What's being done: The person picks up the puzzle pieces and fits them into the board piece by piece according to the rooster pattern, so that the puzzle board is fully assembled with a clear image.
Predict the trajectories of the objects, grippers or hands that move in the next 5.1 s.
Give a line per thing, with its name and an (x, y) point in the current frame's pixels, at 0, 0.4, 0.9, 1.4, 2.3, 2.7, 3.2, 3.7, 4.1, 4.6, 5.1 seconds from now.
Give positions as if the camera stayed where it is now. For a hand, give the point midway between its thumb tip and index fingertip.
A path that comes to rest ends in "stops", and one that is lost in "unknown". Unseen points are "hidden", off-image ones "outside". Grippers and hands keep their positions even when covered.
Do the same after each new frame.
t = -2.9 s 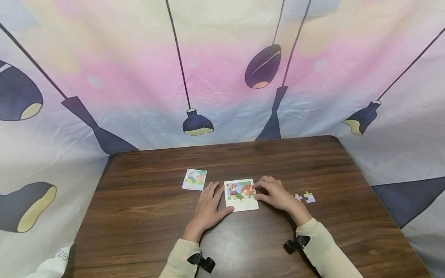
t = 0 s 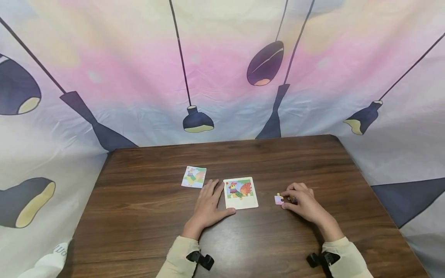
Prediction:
pink-purple corner puzzle piece: (279, 200) (269, 197) (241, 201) (232, 202) stops
yellow and lavender puzzle piece: (296, 197) (296, 197) (296, 197) (296, 197) (296, 197) (296, 197) (296, 197) (295, 198) (290, 197) (253, 198) (242, 201)
right hand: (276, 202) (265, 200) (238, 203) (229, 204) (252, 197) (278, 197) (293, 197) (293, 199) (287, 199) (249, 200) (238, 203)

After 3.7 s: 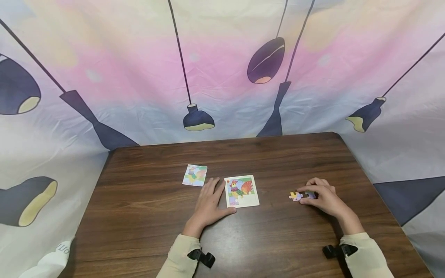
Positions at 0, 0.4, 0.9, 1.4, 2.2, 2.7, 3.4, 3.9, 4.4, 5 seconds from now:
yellow and lavender puzzle piece: (296, 196) (291, 195) (254, 197) (243, 200) stops
green and lavender corner puzzle piece: (310, 195) (310, 195) (310, 195) (310, 195) (310, 195) (310, 195) (310, 195) (310, 194) (295, 192) (252, 198)
right hand: (294, 197) (288, 197) (250, 198) (239, 202) (236, 206) (236, 206) (306, 195) (310, 196) (291, 195) (248, 200)

